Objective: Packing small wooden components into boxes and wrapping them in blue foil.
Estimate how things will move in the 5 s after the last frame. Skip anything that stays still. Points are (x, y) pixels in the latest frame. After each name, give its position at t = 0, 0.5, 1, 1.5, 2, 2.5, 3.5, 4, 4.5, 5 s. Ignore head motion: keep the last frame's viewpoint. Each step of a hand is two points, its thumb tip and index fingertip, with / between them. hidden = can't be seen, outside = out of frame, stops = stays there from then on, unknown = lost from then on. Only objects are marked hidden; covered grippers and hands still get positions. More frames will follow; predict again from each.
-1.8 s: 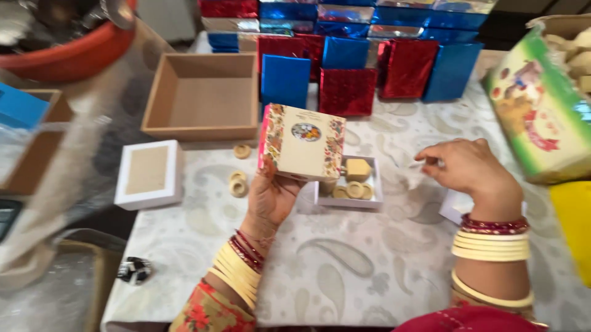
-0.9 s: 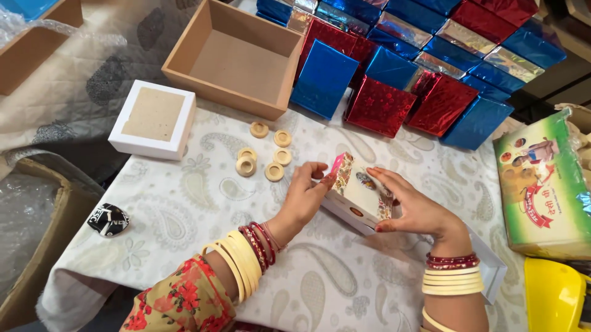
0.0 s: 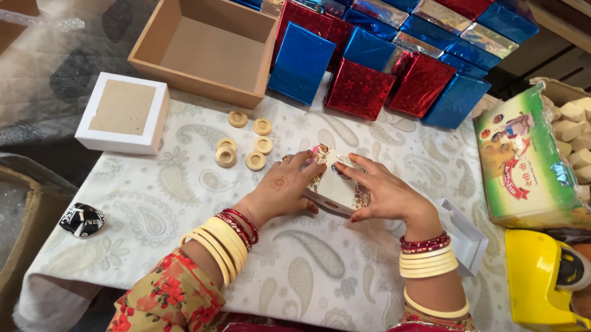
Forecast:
small white cloth: hidden (410, 199) (357, 168) (352, 178) (337, 169) (348, 164) (324, 182) (361, 169) (331, 202) (352, 159)
left hand: (317, 210)/(323, 167) (335, 209)/(326, 161) (327, 208)/(321, 146) (324, 211)/(321, 143) (325, 210)/(321, 144) (321, 209)/(322, 150) (320, 211)/(320, 146) (321, 210)/(319, 145) (319, 211)/(326, 150) (322, 211)/(326, 149)
right hand: (356, 224)/(337, 163) (417, 207)/(419, 180) (377, 183)/(365, 171) (367, 184)/(363, 172) (341, 175)/(340, 165) (351, 168)/(348, 162) (329, 187)/(323, 182) (360, 169)/(356, 164) (339, 206)/(332, 202) (353, 162)/(351, 155)

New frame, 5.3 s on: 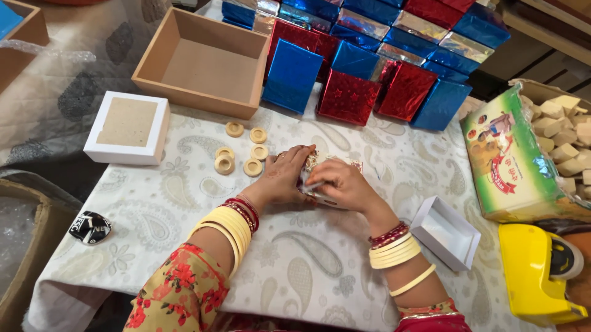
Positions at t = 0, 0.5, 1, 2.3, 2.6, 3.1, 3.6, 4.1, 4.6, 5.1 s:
cream floral box lid: (328, 175) (344, 179) (342, 172) (339, 171) (338, 162) (340, 171) (339, 168) (333, 173) (333, 175) (339, 182)
small white cloth: (312, 186) (376, 166) (373, 178) (371, 176) (363, 180) (372, 175) (358, 189) (368, 183) (360, 188) (356, 189)
left hand: (312, 207)/(313, 146) (323, 208)/(333, 155) (326, 205)/(327, 157) (322, 192)/(331, 169) (331, 187)/(320, 163) (323, 202)/(335, 181) (324, 198)/(330, 169) (338, 210)/(327, 185) (316, 199)/(312, 162) (323, 218)/(310, 152)
right hand: (320, 189)/(310, 184) (375, 171)/(372, 160) (360, 190)/(369, 170) (364, 180)/(373, 170) (353, 188)/(363, 178) (365, 181)/(373, 170) (348, 196)/(360, 186) (363, 188)/(370, 186) (370, 188)/(365, 178) (367, 202)/(359, 189)

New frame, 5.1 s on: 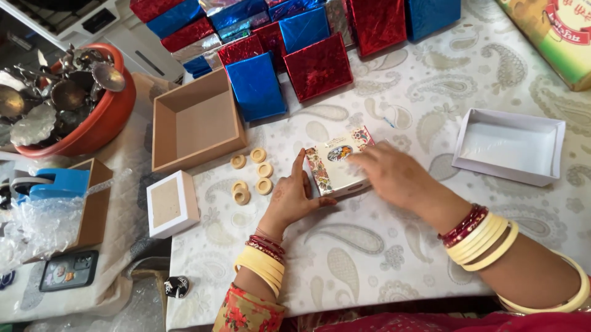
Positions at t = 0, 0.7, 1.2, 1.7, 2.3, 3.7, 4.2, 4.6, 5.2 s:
cream floral box lid: (339, 163) (341, 169) (340, 165) (335, 170) (342, 169) (352, 165) (350, 156) stops
small white cloth: (354, 164) (351, 156) (334, 164) (336, 158) (355, 148) (539, 171) (586, 179) stops
left hand: (336, 205)/(299, 149) (339, 203)/(302, 150) (340, 203)/(303, 151) (338, 204)/(301, 151) (339, 204)/(304, 151) (338, 209)/(334, 156) (328, 191)/(321, 149) (327, 185)/(314, 150) (332, 185)/(321, 152)
right hand: (371, 171)/(356, 162) (369, 155)/(358, 150) (346, 175)/(336, 173) (344, 158)/(333, 154) (362, 148)/(351, 144) (532, 177)/(542, 156) outside outside outside

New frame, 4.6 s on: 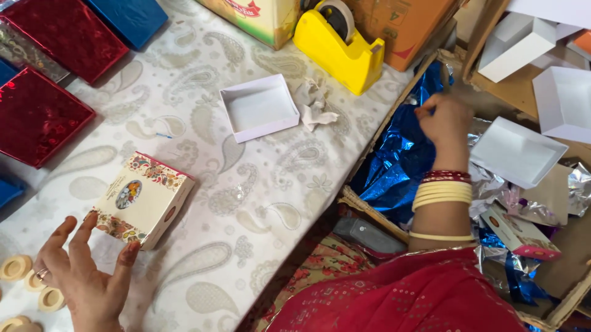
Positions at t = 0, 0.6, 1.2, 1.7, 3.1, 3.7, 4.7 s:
cream floral box lid: (143, 201) (143, 201) (143, 201) (143, 201) (143, 201) (159, 188) (143, 102)
blue and silver foil sheet: (399, 161) (391, 165) (379, 158) (214, 186) (227, 242) (178, 279) (147, 253)
spare blue and silver foil sheet: hidden hidden hidden hidden (388, 154) (389, 221) hidden
left hand: (138, 245)/(92, 223) (144, 242)/(101, 219) (146, 243)/(107, 222) (179, 261)/(142, 224) (117, 258)/(132, 252) (88, 277)/(68, 266) (157, 255)/(117, 242)
right hand: (415, 113)/(422, 110) (413, 129)/(420, 122) (441, 102)/(445, 101) (200, 245)/(185, 229) (386, 104)/(385, 85) (174, 171)/(182, 150) (182, 92)/(169, 81)

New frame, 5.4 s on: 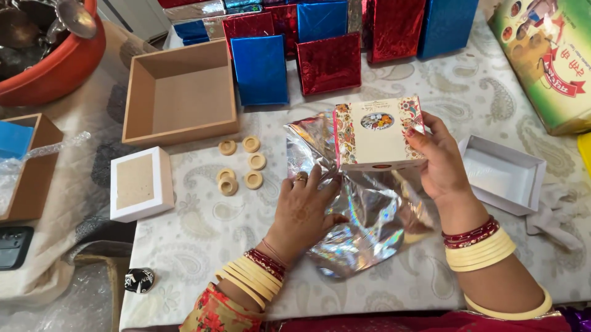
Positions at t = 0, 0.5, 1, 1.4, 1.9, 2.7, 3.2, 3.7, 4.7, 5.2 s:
cream floral box lid: (379, 133) (369, 134) (359, 155) (350, 165) (357, 164) (354, 179) (355, 179) (355, 168) (352, 165) (357, 178)
blue and silver foil sheet: (360, 203) (346, 186) (353, 193) (343, 198) (361, 198) (351, 186) (356, 169) (357, 177) (354, 179) (357, 191)
left hand: (349, 223)/(338, 180) (327, 213)/(316, 164) (353, 268)/(361, 219) (357, 264)/(355, 224) (344, 269)/(380, 230) (344, 258)/(346, 253) (332, 216)/(334, 210) (321, 191)/(320, 181) (320, 194)/(308, 184) (326, 200)/(320, 187)
right hand: (412, 134)/(413, 115) (394, 139)/(388, 127) (388, 150)/(386, 129) (372, 160)/(366, 143) (381, 165)/(384, 129) (372, 176)/(371, 145) (403, 191)/(392, 163) (386, 200)/(383, 189) (382, 184)/(382, 169) (375, 169)/(370, 154)

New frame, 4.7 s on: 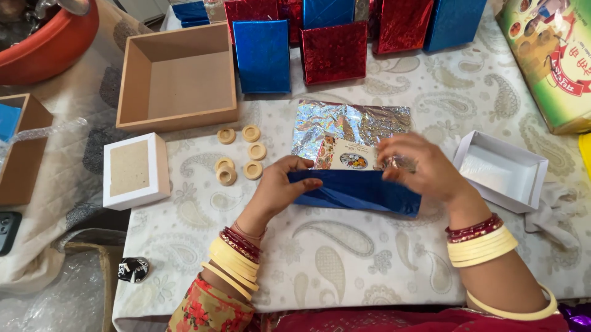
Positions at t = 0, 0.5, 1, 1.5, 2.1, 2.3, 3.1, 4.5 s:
cream floral box lid: (353, 157) (356, 170) (350, 155) (350, 155) (350, 157) (353, 157) (355, 158) hidden
blue and silver foil sheet: (354, 171) (357, 183) (354, 169) (354, 167) (354, 168) (356, 168) (351, 167) (347, 163)
left hand: (319, 185)/(307, 175) (325, 192)/(319, 178) (323, 186)/(312, 176) (320, 176)/(313, 166) (306, 160)/(292, 149) (330, 195)/(337, 187) (350, 214)/(361, 196) (344, 197)/(355, 177)
right hand: (383, 176)/(383, 161) (375, 161)/(370, 146) (385, 173)/(378, 147) (375, 187)/(376, 170) (377, 182)/(389, 174) (378, 179)/(385, 170) (391, 135)/(396, 122) (368, 184)/(368, 172)

